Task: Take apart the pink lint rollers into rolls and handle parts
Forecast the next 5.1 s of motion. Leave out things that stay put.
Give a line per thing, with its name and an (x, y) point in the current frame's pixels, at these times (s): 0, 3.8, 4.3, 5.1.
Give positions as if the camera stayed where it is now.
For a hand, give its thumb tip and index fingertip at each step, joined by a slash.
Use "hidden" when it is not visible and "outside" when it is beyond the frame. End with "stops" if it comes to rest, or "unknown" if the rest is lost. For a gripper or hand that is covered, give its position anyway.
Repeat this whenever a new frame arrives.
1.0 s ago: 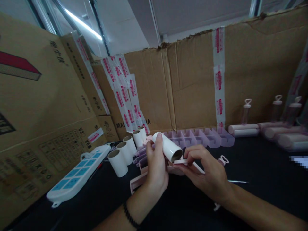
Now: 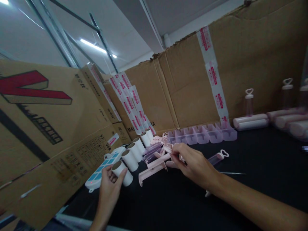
white lint roll: (122, 174) (122, 161) stops
pink roller frame: (182, 160) (197, 169) (193, 154) (205, 120)
translucent purple handle tube: (215, 159) (205, 160) (199, 149) (211, 139)
pink heart-loop end cap: (223, 154) hidden hidden (216, 162)
right hand: (175, 157)/(173, 158) (208, 167)/(200, 162) (198, 154)/(191, 152) (211, 129)/(205, 131)

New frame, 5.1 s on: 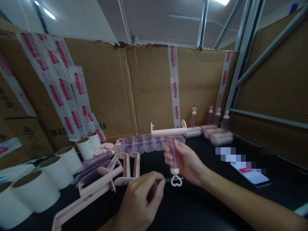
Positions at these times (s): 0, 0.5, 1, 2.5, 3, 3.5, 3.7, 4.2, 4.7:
pink roller frame: (168, 132) (171, 133) (174, 133) (172, 137) (172, 136) (171, 148) (163, 157) (120, 154) (159, 178)
translucent purple handle tube: (172, 153) (169, 153) (168, 152) (166, 155) (166, 155) (163, 167) (157, 173) (134, 168) hidden
pink heart-loop end cap: (176, 178) (167, 177) (163, 175) (162, 178) (161, 179) (158, 178) hidden hidden hidden
clear-handled screwdriver: (167, 180) (167, 180) (167, 180) (167, 180) (167, 180) (167, 180) (177, 187) (176, 183) (187, 133)
left hand: (162, 183)/(165, 187) (167, 180)/(165, 190) (162, 178)/(159, 187) (164, 178)/(167, 187) (164, 179)/(167, 187) (167, 180)/(166, 176) (162, 177)/(162, 173) (145, 167)/(145, 170) (154, 189)/(159, 183)
right hand: (174, 142)/(168, 143) (172, 147)/(166, 143) (170, 151)/(167, 145) (168, 154)/(164, 147) (168, 154)/(164, 147) (162, 173)/(155, 165) (160, 178)/(152, 171) (167, 174)/(176, 176) (188, 129)/(190, 134)

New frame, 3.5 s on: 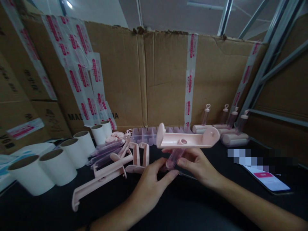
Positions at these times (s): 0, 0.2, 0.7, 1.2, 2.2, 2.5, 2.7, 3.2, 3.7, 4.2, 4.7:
pink roller frame: (185, 140) (176, 147) (133, 139) (171, 168) (169, 182) (170, 183) (170, 183) (171, 185) (175, 184) (174, 188) (174, 188)
translucent purple handle tube: (175, 157) (169, 163) (146, 155) hidden hidden hidden hidden hidden hidden hidden hidden
clear-handled screwdriver: (184, 175) (188, 179) (183, 176) (202, 127) (223, 151) (208, 152) (206, 152) (202, 151) (200, 151) (194, 155) (196, 157)
left hand: (178, 170)/(177, 167) (174, 167)/(173, 164) (157, 155)/(157, 158) (167, 176)/(171, 173) (178, 196)/(174, 198) (179, 202)/(174, 206) (180, 203)/(176, 207) (182, 206)/(176, 206) (184, 200)/(174, 194) (188, 210)/(172, 196) (188, 211)/(172, 192)
right hand: (177, 162)/(168, 154) (174, 167)/(165, 160) (175, 166)/(184, 169) (206, 122)/(207, 127) (226, 155)/(223, 147) (210, 156)/(209, 148) (208, 153)/(207, 146) (204, 151)/(202, 146) (197, 150)/(200, 147) (193, 154)/(193, 151) (196, 158)/(196, 153)

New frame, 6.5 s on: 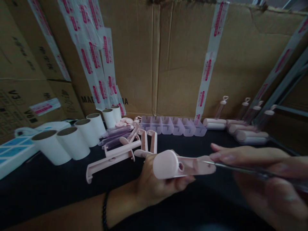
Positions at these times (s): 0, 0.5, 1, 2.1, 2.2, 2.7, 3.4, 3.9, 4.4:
pink roller frame: (181, 166) (176, 163) (202, 128) (159, 142) stops
translucent purple handle tube: hidden hidden (170, 164) (180, 192) (183, 181) (188, 150) (181, 153) (180, 159) (167, 136)
pink heart-loop end cap: hidden hidden hidden (158, 161) (165, 147) (199, 132) (191, 151) (189, 159) (195, 148)
clear-handled screwdriver: hidden (217, 141) (242, 137) hidden hidden (224, 132) (215, 158) (220, 164) (226, 154)
left hand: (192, 181)/(179, 175) (191, 174)/(179, 171) (184, 170)/(175, 166) (200, 220)/(206, 226) (199, 215)/(213, 222) (180, 173)/(194, 173) (183, 159)/(188, 144) (192, 167)/(183, 166) (171, 141)/(171, 138)

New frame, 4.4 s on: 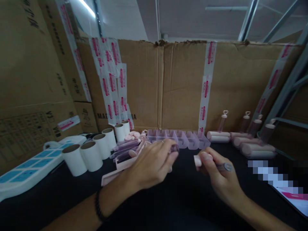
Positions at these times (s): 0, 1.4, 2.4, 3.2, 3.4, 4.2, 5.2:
translucent purple handle tube: (172, 149) (124, 157) stops
pink heart-loop end cap: (198, 161) (181, 144) (135, 136) hidden hidden hidden hidden
clear-handled screwdriver: (225, 167) (193, 145) (137, 117) (182, 165) (181, 162) stops
translucent purple roller cover: (219, 139) (219, 139) (219, 139) (219, 139) (219, 139) (213, 139) (210, 136)
left hand: (176, 154)/(176, 151) (178, 179)/(172, 177) (190, 213)/(181, 206) (187, 201)/(181, 203) (188, 199)/(181, 202) (186, 197)/(180, 202) (185, 195)/(180, 199)
right hand: (200, 155)/(200, 170) (184, 143)/(185, 148) (135, 119)/(137, 114) (193, 173)/(177, 170) (192, 172)/(176, 167) (214, 134)/(216, 132) (214, 131)/(217, 130)

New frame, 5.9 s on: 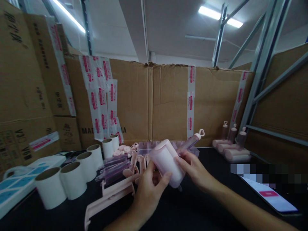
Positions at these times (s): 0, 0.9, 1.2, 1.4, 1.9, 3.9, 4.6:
pink lint roller with handle: (172, 159) (188, 143) (170, 158) (169, 158) (151, 147) (152, 155) (158, 173)
translucent purple roller cover: (167, 165) (170, 176) (173, 180) (172, 179) (157, 167) (202, 149) (205, 149)
left hand: (169, 170)/(163, 161) (169, 179)/(170, 166) (178, 188)/(175, 167) (178, 186)/(172, 168) (163, 172)/(154, 155) (158, 158)/(153, 150) (160, 160)/(152, 147)
right hand: (176, 157)/(171, 156) (192, 138)/(187, 140) (175, 156)/(168, 162) (177, 152)/(168, 160) (175, 183)/(168, 158) (205, 142)/(207, 141) (178, 174)/(174, 168)

